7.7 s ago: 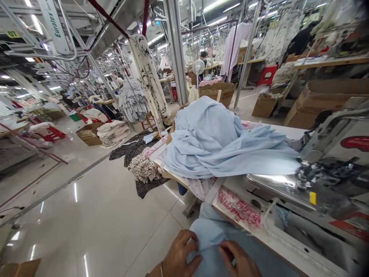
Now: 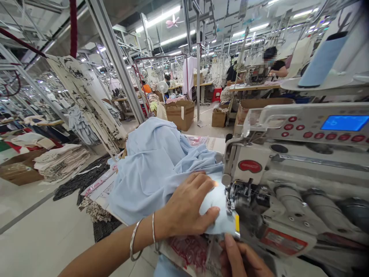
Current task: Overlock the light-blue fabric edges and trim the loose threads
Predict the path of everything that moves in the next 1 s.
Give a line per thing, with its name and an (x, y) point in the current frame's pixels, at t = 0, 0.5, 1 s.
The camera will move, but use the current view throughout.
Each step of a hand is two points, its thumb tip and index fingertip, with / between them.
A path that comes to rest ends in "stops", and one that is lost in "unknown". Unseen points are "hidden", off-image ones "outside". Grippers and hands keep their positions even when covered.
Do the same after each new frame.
light-blue fabric piece: (167, 189) (172, 170) (174, 180)
left hand: (218, 209)/(220, 191) (214, 168)/(216, 160) (157, 260)/(159, 255)

